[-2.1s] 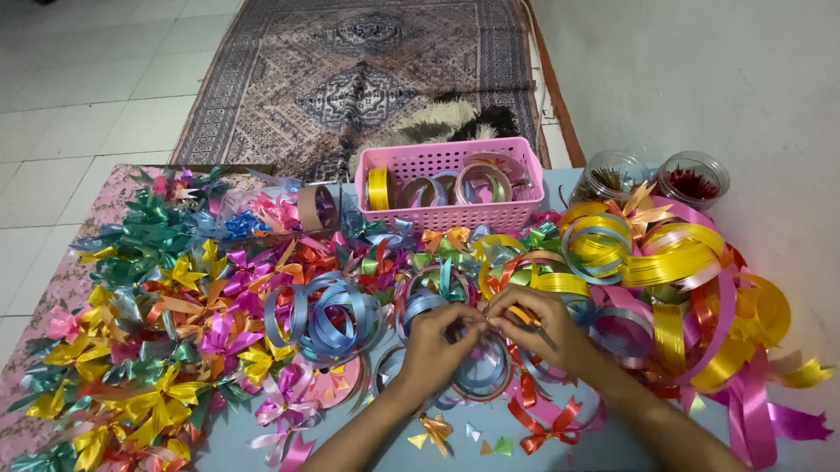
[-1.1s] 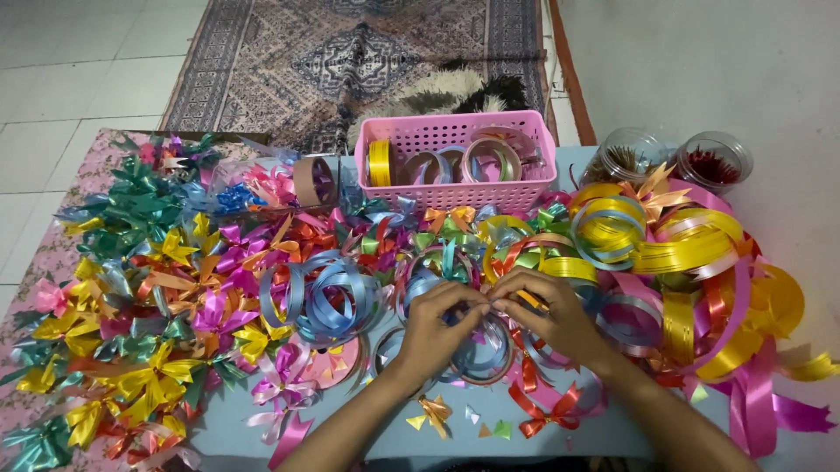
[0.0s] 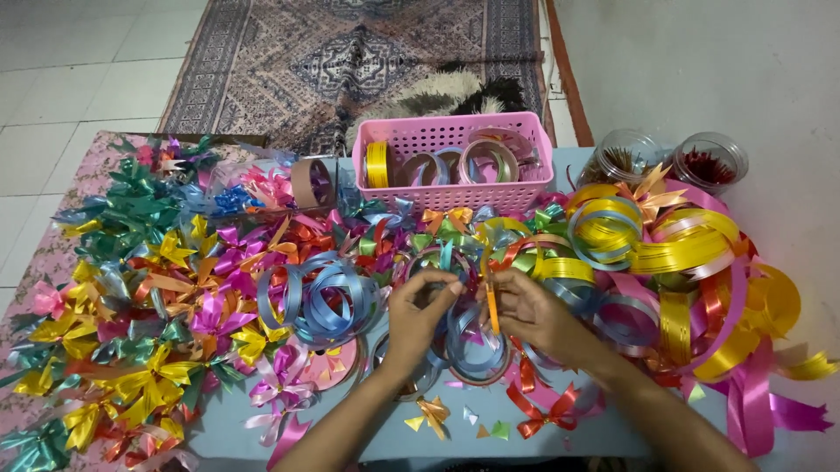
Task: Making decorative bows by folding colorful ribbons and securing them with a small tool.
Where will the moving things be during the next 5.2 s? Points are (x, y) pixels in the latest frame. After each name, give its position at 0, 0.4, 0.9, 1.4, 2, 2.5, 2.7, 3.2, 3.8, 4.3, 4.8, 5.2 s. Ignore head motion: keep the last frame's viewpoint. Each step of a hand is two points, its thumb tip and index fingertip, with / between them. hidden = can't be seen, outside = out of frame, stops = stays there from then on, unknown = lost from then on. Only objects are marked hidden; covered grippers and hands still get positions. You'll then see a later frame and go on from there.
orange-handled thread snips: (491, 299) (481, 321) (480, 321) (481, 322) (480, 321) (481, 320) (480, 316) (558, 278) (550, 299) (545, 315) (555, 322) (559, 312)
long light blue ribbon: (462, 294) (461, 289) (461, 289) (463, 289) (463, 291) (463, 288) (462, 288) (452, 296) (441, 297) (500, 279) (445, 292) (410, 278)
left hand: (460, 288)/(459, 282) (457, 289)/(454, 280) (463, 287)/(458, 278) (464, 287)/(456, 278) (468, 290)/(461, 281) (461, 288)/(455, 280) (462, 288)/(455, 280) (458, 279)/(446, 273) (447, 275)/(439, 268) (474, 293)/(485, 281) (379, 250)/(385, 242) (284, 246)/(297, 241)
right hand: (493, 329)/(485, 289) (476, 352)/(472, 304) (473, 348)/(467, 298) (473, 350)/(466, 300) (476, 346)/(467, 300) (483, 344)/(472, 302) (483, 341)/(473, 302) (535, 288)/(528, 269) (571, 308)/(574, 298) (525, 312)/(515, 303) (509, 307)/(504, 303) (521, 291)/(516, 287)

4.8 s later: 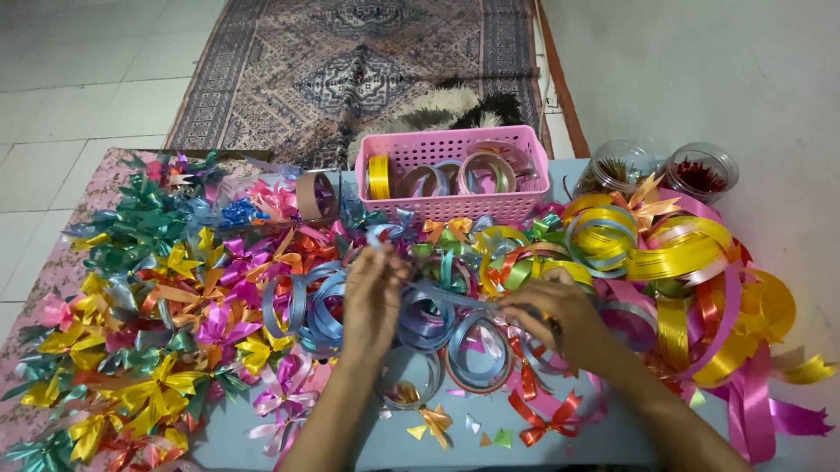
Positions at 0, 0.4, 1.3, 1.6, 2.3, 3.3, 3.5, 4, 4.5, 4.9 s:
orange-handled thread snips: (551, 325) (556, 315) (578, 282) (576, 315) (541, 322) (529, 308) stops
long light blue ribbon: (444, 296) (410, 282) (425, 280) (399, 278) (483, 318) (479, 344) (478, 344) (477, 344) stops
left hand: (380, 255)/(385, 248) (287, 252)/(300, 246) (354, 252)/(356, 234) (310, 250)/(307, 220) (471, 302)/(472, 297) (489, 323)/(493, 310) (492, 323)/(490, 313) (493, 321)/(492, 308) (493, 320)/(491, 310) (491, 324)/(490, 316)
right hand: (507, 312)/(501, 307) (518, 295)/(513, 291) (542, 277)/(530, 275) (538, 325)/(532, 330) (502, 338)/(498, 335) (499, 321)/(501, 304) (500, 316)/(497, 300) stops

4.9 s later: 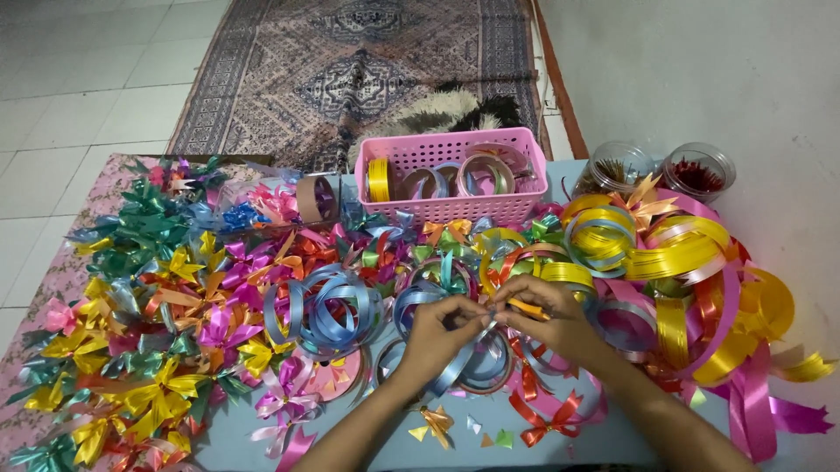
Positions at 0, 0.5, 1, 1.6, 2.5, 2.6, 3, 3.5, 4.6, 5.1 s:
orange-handled thread snips: (528, 308) (534, 315) (524, 313) (524, 312) (525, 310) (519, 306) (502, 312) (482, 323) stops
long light blue ribbon: (470, 345) (462, 349) (469, 352) (481, 331) (485, 322) (480, 317) (468, 308) (458, 302) stops
left hand: (489, 323)/(489, 315) (479, 327)/(483, 318) (486, 328)/(488, 321) (486, 332)/(487, 322) (483, 325)/(482, 315) (480, 316)/(476, 304) (467, 301)/(462, 293) (459, 294)/(454, 286) (461, 297)/(450, 291) (462, 297)/(449, 293)
right hand: (500, 318)/(494, 297) (500, 325)/(491, 323) (498, 314)/(490, 316) (496, 324)/(496, 317) (502, 320)/(500, 282) (514, 329)/(497, 276) (503, 339)/(482, 293) (480, 352)/(474, 308) (477, 349)/(476, 314) (491, 344)/(476, 315)

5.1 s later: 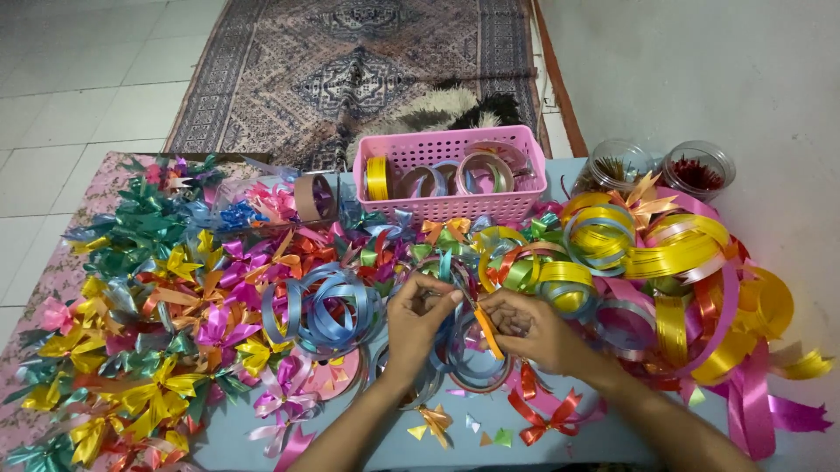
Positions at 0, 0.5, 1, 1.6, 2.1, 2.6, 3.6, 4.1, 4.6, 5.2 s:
orange-handled thread snips: (483, 323) (488, 312) (564, 287) (534, 332) (515, 344) (522, 336) (571, 275) (605, 269) (567, 307) (536, 323)
long light blue ribbon: (459, 302) (456, 302) (444, 305) (443, 304) (466, 309) (446, 310) (438, 273) (430, 267) (457, 298) (483, 317)
left hand: (462, 297)/(449, 292) (455, 292)/(444, 283) (448, 285)/(439, 283) (448, 290)/(452, 279) (458, 308)/(465, 282) (390, 273)/(388, 262) (353, 259)/(347, 248) (348, 246)/(342, 239) (420, 263)/(418, 258) (482, 309)/(481, 311)
right hand: (491, 344)/(476, 314) (483, 334)/(479, 295) (534, 295)/(528, 293) (520, 346)/(507, 321) (493, 351)/(483, 335) (497, 338)/(489, 325) (543, 271)/(540, 264) (554, 257)/(548, 248) (523, 309)/(515, 303) (493, 319)/(484, 301)

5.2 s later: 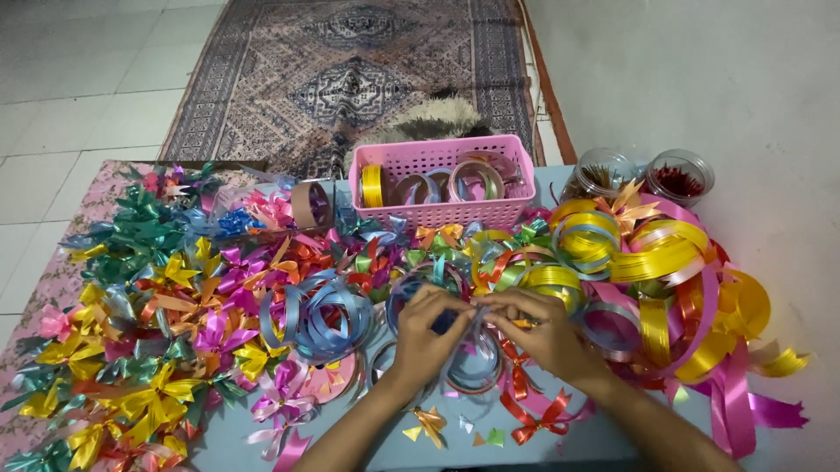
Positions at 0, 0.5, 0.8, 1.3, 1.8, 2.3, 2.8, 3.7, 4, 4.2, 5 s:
long light blue ribbon: (475, 317) (477, 325) (470, 338) (469, 340) (469, 340) (458, 354) (465, 350) (476, 333) (488, 321) stops
left hand: (475, 309)/(473, 311) (486, 325)/(481, 319) (480, 323)/(478, 317) (476, 322)/(479, 316) (477, 322)/(477, 316) (476, 336)/(477, 327) (475, 331)/(478, 326) (480, 331)/(480, 320) (490, 337)/(475, 328) (486, 335)/(480, 325) (480, 328)/(473, 318)
right hand: (485, 319)/(476, 301) (489, 321)/(485, 314) (489, 321)/(480, 304) (494, 324)/(490, 298) (494, 323)/(490, 300) (497, 333)/(489, 331) (491, 321)/(485, 322) (493, 325)/(493, 314) (497, 321)/(501, 311) (499, 321)/(503, 310) (508, 321)/(494, 313)

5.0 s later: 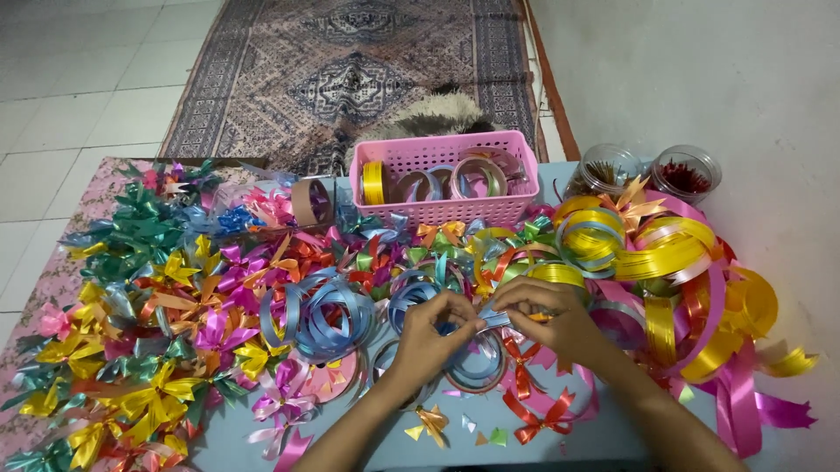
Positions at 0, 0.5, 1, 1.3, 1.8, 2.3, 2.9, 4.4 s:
long light blue ribbon: (491, 319) (485, 316) (477, 318) (476, 318) (481, 319) (484, 318) (484, 317) (474, 325)

